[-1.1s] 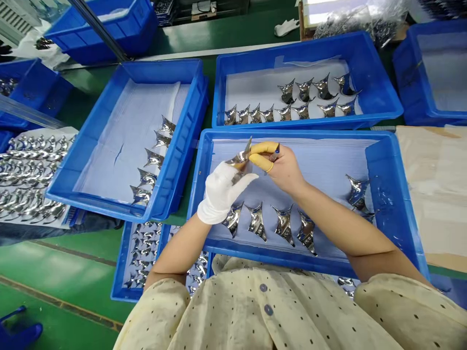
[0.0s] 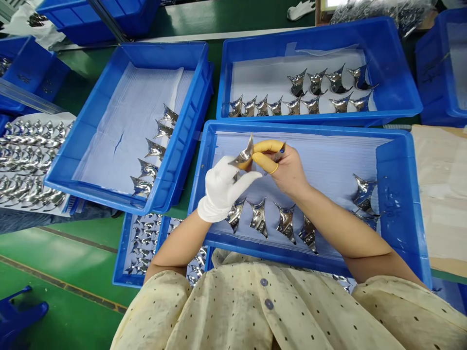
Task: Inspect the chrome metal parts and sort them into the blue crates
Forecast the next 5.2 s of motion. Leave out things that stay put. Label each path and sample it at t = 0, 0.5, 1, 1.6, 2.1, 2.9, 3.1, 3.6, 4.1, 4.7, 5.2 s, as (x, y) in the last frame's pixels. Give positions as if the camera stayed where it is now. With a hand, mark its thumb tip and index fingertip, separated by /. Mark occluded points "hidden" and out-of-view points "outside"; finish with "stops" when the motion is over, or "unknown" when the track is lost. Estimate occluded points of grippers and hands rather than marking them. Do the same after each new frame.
chrome pointed metal part: (245, 155) (244, 158) (248, 157) (230, 151) (287, 63) (280, 84) stops
chrome pointed metal part: (363, 193) (363, 193) (363, 193) (363, 193) (363, 193) (363, 193) (370, 192) (268, 160) (253, 156) (250, 155) (249, 160)
thin blue-tipped hand tool: (280, 153) (276, 168) (287, 138) (279, 157) (344, 162) (433, 168) (435, 182) (301, 154) (285, 152) (282, 154) (281, 165)
left hand: (259, 171)/(245, 171) (238, 155)/(241, 171) (237, 153)/(246, 164) (230, 140)/(238, 150) (228, 140)/(238, 138) (236, 144)/(241, 143) (254, 149)/(256, 149) (268, 170)/(265, 167) (270, 178)/(251, 173) (269, 178)/(250, 172) (243, 155)/(246, 169)
right hand: (249, 156)/(251, 155) (242, 175)/(244, 158) (255, 135)/(255, 139) (253, 165)/(248, 150) (288, 75)/(297, 83) (341, 175)/(362, 169) (355, 177)/(377, 182) (273, 162)/(265, 152) (256, 154)/(256, 153) (253, 158)/(253, 157) (249, 172)/(250, 158)

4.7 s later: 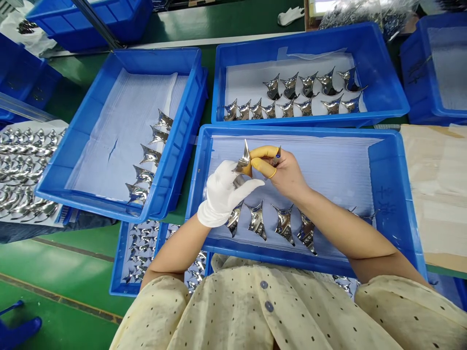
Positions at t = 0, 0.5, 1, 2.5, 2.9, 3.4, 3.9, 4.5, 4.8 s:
chrome pointed metal part: (244, 159) (244, 165) (245, 163) (171, 106) stops
chrome pointed metal part: (233, 220) (233, 220) (233, 220) (233, 220) (231, 216) (245, 170) (243, 153) (243, 159) (241, 154)
thin blue-tipped hand tool: (277, 157) (276, 169) (283, 144) hidden hidden (269, 160) (275, 153) stops
left hand: (265, 181)/(246, 176) (238, 159)/(242, 173) (239, 155)/(247, 159) (202, 140)/(213, 140) (178, 139)/(190, 134) (240, 153)/(243, 162) (250, 167)/(240, 166) (253, 177)/(243, 169) (251, 173)/(236, 175)
right hand: (248, 162)/(248, 161) (244, 177)/(245, 163) (248, 148)/(252, 146) (155, 83)/(173, 92) (236, 211)/(238, 202) (243, 165)/(244, 162) (249, 154)/(251, 152) (247, 154)/(243, 153) (247, 154)/(245, 149)

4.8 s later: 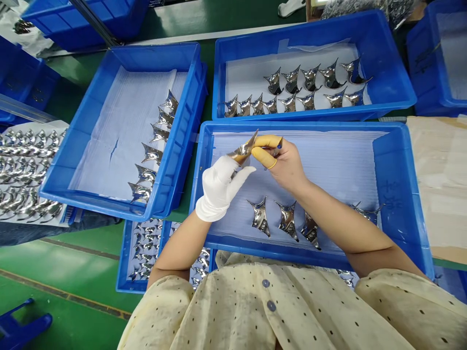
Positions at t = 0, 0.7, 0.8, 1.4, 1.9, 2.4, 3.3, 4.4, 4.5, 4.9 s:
chrome pointed metal part: (244, 150) (243, 156) (243, 157) (223, 152) (249, 67) (259, 83) stops
chrome pointed metal part: (259, 216) (259, 216) (259, 216) (259, 216) (259, 216) (259, 216) (243, 168) (236, 146) (242, 150) (244, 155)
thin blue-tipped hand tool: (277, 149) (283, 138) (279, 141) (269, 156) hidden hidden hidden (271, 144) (273, 148) (273, 153)
left hand: (255, 169)/(239, 171) (233, 149)/(242, 156) (235, 149)/(242, 157) (224, 144)/(232, 152) (219, 137)/(227, 135) (215, 137)/(221, 135) (244, 149)/(242, 155) (239, 152)/(231, 149) (250, 165)/(235, 150) (258, 174)/(240, 159)
right hand: (250, 150)/(247, 145) (247, 136)/(251, 137) (245, 137)/(249, 138) (243, 159)/(242, 149) (261, 82)/(263, 81) (255, 85)/(262, 92) (244, 122)/(245, 113) (242, 146)/(242, 145) (246, 146)/(243, 144) (246, 152)/(242, 150)

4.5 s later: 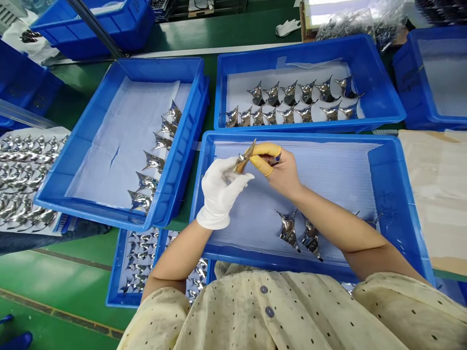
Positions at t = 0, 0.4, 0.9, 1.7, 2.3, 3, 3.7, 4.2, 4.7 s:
chrome pointed metal part: (243, 159) (245, 165) (243, 162) (247, 170) (245, 164) (246, 173) (250, 164) (222, 157) (237, 79)
thin blue-tipped hand tool: (274, 159) (275, 165) (278, 165) (285, 150) (274, 164) (276, 180) (290, 164) (271, 166) hidden
left hand: (253, 175)/(237, 160) (260, 184)/(242, 169) (248, 179)/(241, 167) (228, 159)/(243, 174) (239, 158)/(241, 176) (234, 168)/(239, 164) (249, 178)/(245, 176) (221, 148)/(227, 158) (223, 147)/(232, 145)
right hand: (248, 157)/(246, 155) (249, 163)/(245, 160) (250, 165)/(246, 161) (255, 152)/(250, 149) (237, 170)/(242, 161) (240, 191)/(251, 163) (257, 164)/(263, 160) (252, 170)/(251, 154) (246, 98)/(246, 101)

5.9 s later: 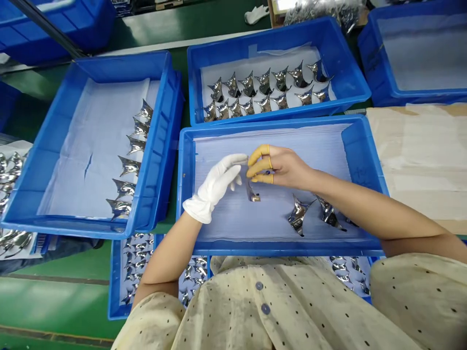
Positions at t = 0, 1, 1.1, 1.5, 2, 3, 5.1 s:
chrome pointed metal part: (251, 183) (224, 158) (224, 157) (223, 168) (224, 166) (207, 52) (223, 65)
thin blue-tipped hand tool: (267, 172) (254, 150) (254, 151) (256, 154) (252, 150) hidden hidden
left hand: (240, 164)/(243, 160) (237, 174)/(220, 165) (235, 174)/(220, 164) (215, 156)/(218, 163) (219, 155)/(221, 165) (198, 145)/(208, 144) (206, 157)/(210, 150)
right hand: (252, 182)/(248, 180) (226, 155)/(227, 152) (226, 155)/(227, 152) (226, 161)/(225, 150) (219, 156)/(223, 152) (215, 69)/(216, 72) (229, 77)/(234, 79)

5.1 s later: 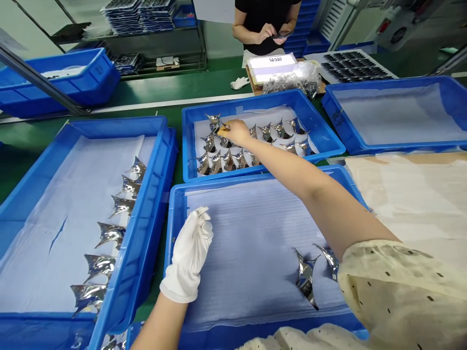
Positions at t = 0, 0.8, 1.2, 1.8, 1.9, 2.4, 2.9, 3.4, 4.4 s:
chrome pointed metal part: (209, 143) (210, 144) (214, 142) (209, 159) stops
chrome pointed metal part: (214, 123) (200, 143) stops
chrome pointed metal part: (306, 277) (306, 277) (306, 277) (306, 277) (306, 277) (267, 268) (215, 231) (224, 234) (223, 234)
thin blue-tipped hand tool: hidden hidden hidden (282, 194) (295, 225) (291, 251) (258, 232) (260, 235) (263, 234)
left hand: (197, 216)/(203, 210) (199, 217)/(202, 211) (198, 217)/(202, 211) (192, 210)/(199, 213) (191, 209)/(199, 213) (250, 241)/(250, 232) (208, 240)/(204, 234) (237, 256)/(221, 239) (229, 254)/(221, 240)
right hand: (220, 133)/(224, 133) (212, 137)/(211, 134) (216, 137)/(214, 134) (268, 206)/(269, 204) (288, 243)/(282, 234) (270, 262)/(268, 255) (226, 247)/(227, 228) (227, 243)/(227, 228) (231, 238)/(230, 229)

